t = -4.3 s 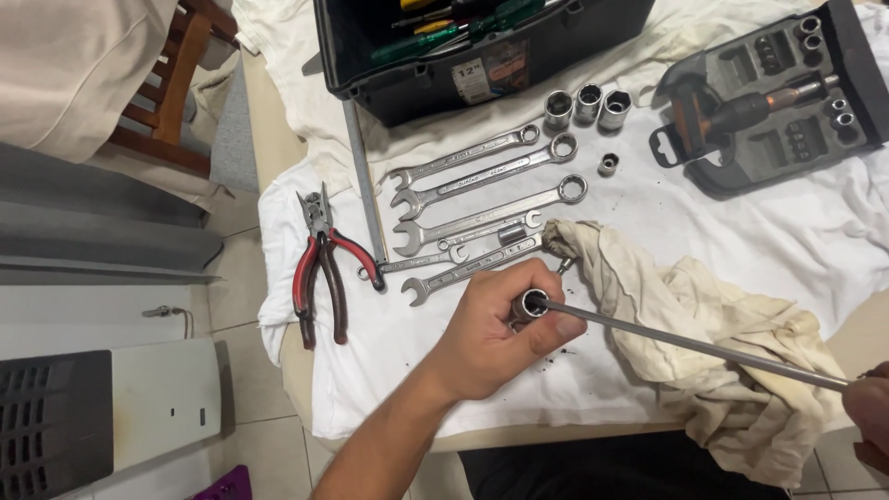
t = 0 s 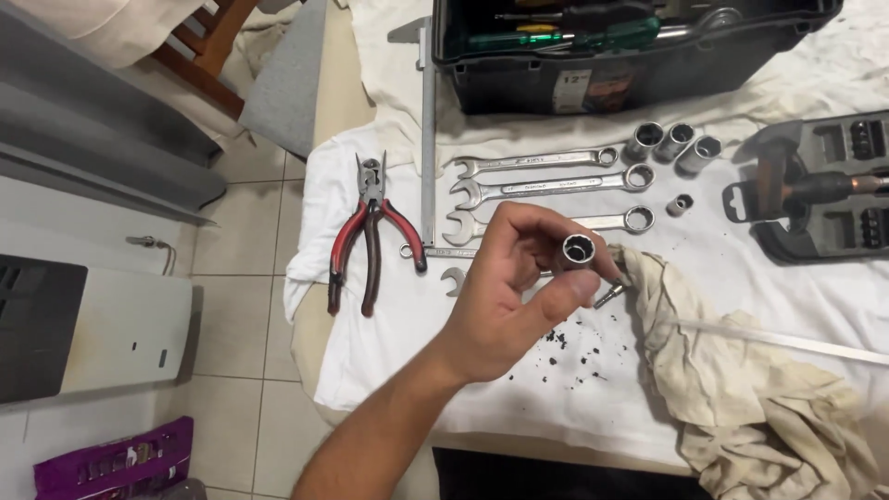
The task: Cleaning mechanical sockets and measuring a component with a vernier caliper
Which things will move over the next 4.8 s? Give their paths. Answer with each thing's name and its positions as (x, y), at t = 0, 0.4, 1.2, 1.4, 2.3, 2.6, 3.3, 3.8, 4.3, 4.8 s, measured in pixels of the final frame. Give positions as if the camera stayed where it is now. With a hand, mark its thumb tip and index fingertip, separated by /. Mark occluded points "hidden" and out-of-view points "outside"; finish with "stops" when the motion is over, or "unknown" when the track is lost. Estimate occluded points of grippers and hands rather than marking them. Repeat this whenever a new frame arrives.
deep chrome socket: (576, 251) (594, 259) (607, 260) (606, 261) (614, 280) (619, 288) (613, 288) (606, 279) (595, 261) (553, 225)
long screwdriver with orange and black handle: hidden hidden hidden (829, 285) (695, 312) (815, 326) (816, 339) (762, 371) (734, 313) (734, 271)
left hand: (589, 280)/(573, 242) (616, 297)/(582, 246) (613, 284)/(594, 253) (616, 285)/(593, 251) (631, 305)/(603, 260) (629, 316)/(604, 267) (630, 316)/(604, 266) (620, 307)/(589, 267) (599, 283)/(582, 251) (557, 249)/(545, 227)

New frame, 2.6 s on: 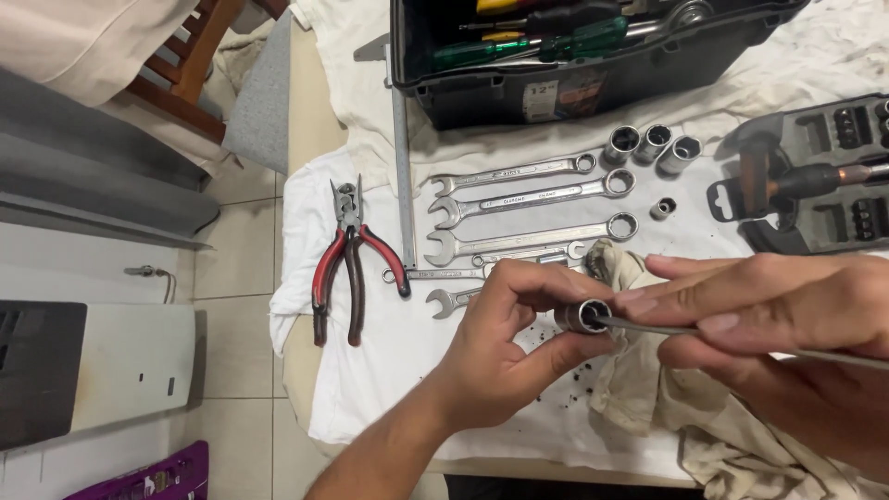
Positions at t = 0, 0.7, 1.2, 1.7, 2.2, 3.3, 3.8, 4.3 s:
deep chrome socket: (588, 317) (583, 315) (577, 304) (561, 289) (514, 256) (553, 302) (551, 284) (548, 292)
long screwdriver with orange and black handle: (792, 350) (794, 365) (742, 397) (712, 332) (714, 280) (771, 320) (766, 418) (756, 363)
left hand: (600, 346)/(571, 295) (602, 343)/(573, 292) (592, 333)/(558, 292) (566, 313)/(548, 278) (518, 282)/(506, 257) (526, 294)/(573, 296) (527, 281)/(571, 284) (520, 280)/(570, 292)
right hand: (679, 360)/(660, 334) (654, 352)/(632, 311) (675, 359)/(614, 304) (730, 343)/(655, 293) (592, 330)/(616, 335) (621, 324)/(642, 310) (622, 318)/(586, 276) (653, 309)/(594, 278)

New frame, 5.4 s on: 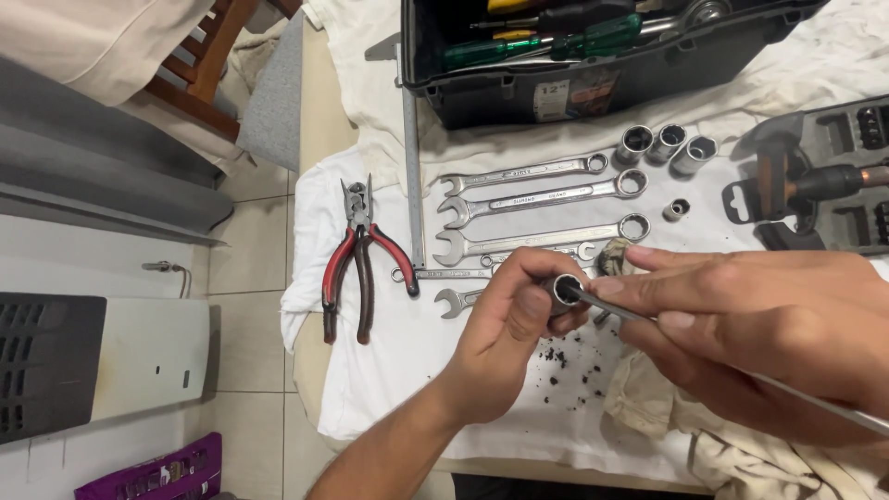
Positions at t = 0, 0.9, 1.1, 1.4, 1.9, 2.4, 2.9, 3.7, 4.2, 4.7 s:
deep chrome socket: (563, 292) (557, 288) (563, 293) (565, 293) (548, 277) (549, 295) (545, 299) (533, 288) (483, 249) (477, 247)
long screwdriver with orange and black handle: (771, 382) (790, 376) (779, 380) (792, 428) (686, 337) (778, 342) (763, 343) (720, 411) (760, 441) (773, 433)
left hand: (541, 293)/(582, 286) (546, 301)/(569, 279) (549, 309)/(572, 278) (555, 308)/(575, 277) (546, 295)/(546, 273) (568, 316)/(540, 277) (572, 311)/(534, 284) (560, 299)/(530, 268) (508, 259)/(479, 223) (500, 258)/(480, 219)
right hand: (668, 324)/(612, 291) (662, 332)/(616, 276) (638, 332)/(610, 299) (644, 347)/(603, 310) (704, 336)/(646, 274) (692, 298)/(652, 272) (670, 316)/(638, 300) (620, 332)/(609, 273) (620, 405)/(649, 400) (625, 397)/(665, 403)

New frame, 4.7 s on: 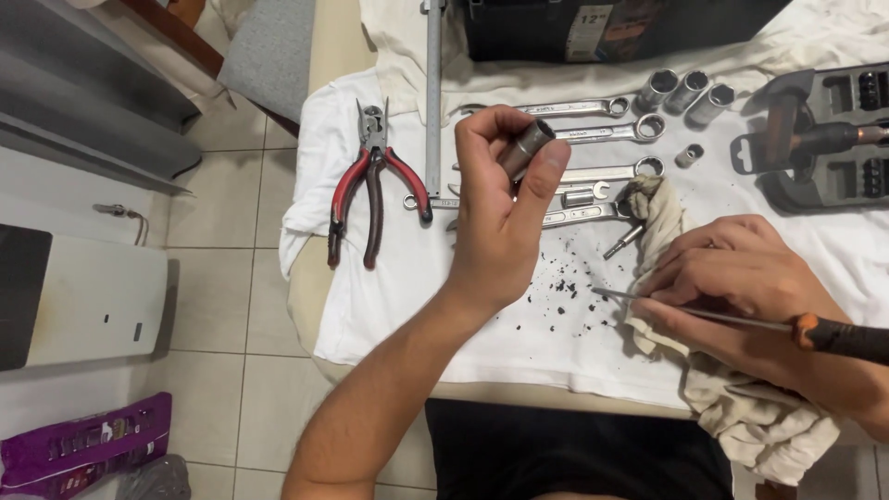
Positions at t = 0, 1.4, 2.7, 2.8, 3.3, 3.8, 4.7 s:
deep chrome socket: (525, 149) (579, 163) (674, 276) (689, 279) (657, 252) (658, 260) (659, 286)
dirty cream rag: (722, 382) (722, 382) (758, 364) (766, 360) (763, 378) (752, 375) (742, 369)
left hand: (553, 155)/(528, 124) (598, 181)/(584, 144) (665, 287)/(673, 264) (667, 292)/(680, 272) (655, 259)/(648, 239) (670, 271)/(658, 249) (677, 305)/(668, 269)

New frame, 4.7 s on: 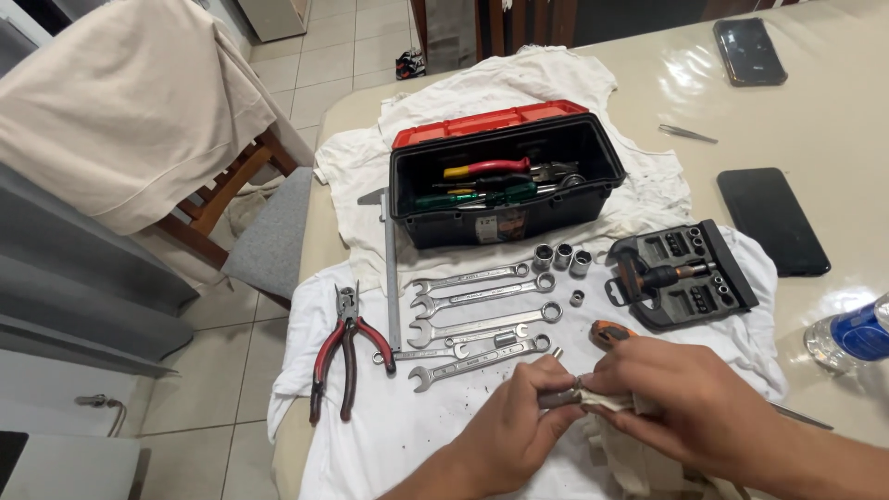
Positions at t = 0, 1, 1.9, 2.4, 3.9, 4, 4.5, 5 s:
deep chrome socket: (558, 397) (572, 408) (588, 412) (613, 425) (645, 424) (646, 433) (600, 388) (553, 342)
dirty cream rag: (646, 461) (653, 469) (661, 475) (685, 482) (731, 479) (718, 481) (710, 469) (714, 446)
left hand: (573, 411)/(561, 383) (576, 420)/(574, 401) (597, 418)/(589, 397) (610, 412)/(603, 414) (653, 430)/(644, 418) (663, 447)/(643, 416) (663, 411)/(667, 417) (568, 356)/(543, 343)
right hand: (602, 411)/(586, 390) (619, 422)/(606, 406) (637, 441)/(612, 397) (667, 437)/(636, 420) (708, 436)/(687, 425) (702, 442)/(689, 435) (673, 400)/(669, 409) (722, 371)/(714, 358)

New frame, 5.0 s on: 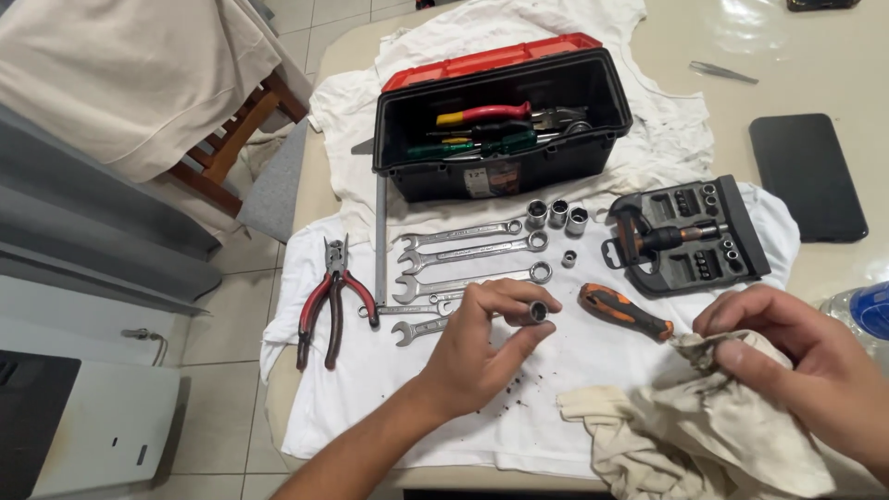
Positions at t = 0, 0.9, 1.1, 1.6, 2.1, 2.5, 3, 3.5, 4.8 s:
deep chrome socket: (529, 314) (507, 209) hidden hidden hidden hidden hidden hidden hidden
dirty cream rag: (708, 424) (674, 398) stops
bunch of three large chrome sockets: (557, 215) (555, 212) (551, 208) (552, 209) (479, 130) (453, 135) (423, 140) (397, 144) (397, 144)
small slim chrome socket: (490, 302) (490, 302) (490, 302) (490, 302) (490, 302) (490, 302) (490, 302) (490, 302) (480, 254)
left hand: (545, 329)/(517, 315) (519, 222)/(520, 197) (523, 220)/(529, 194) (531, 224)/(538, 195) (469, 158)/(473, 124) (403, 139)/(412, 129) (410, 124)/(415, 128) (508, 239)/(500, 235) (479, 276)/(470, 246)
right hand: (722, 351)/(716, 337) (563, 234)/(564, 201) (561, 227)/(559, 198) (551, 223)/(551, 203) (495, 150)/(480, 120) (426, 134)/(429, 124) (426, 142)/(421, 132) (574, 246)/(554, 233) (449, 139)/(442, 119)

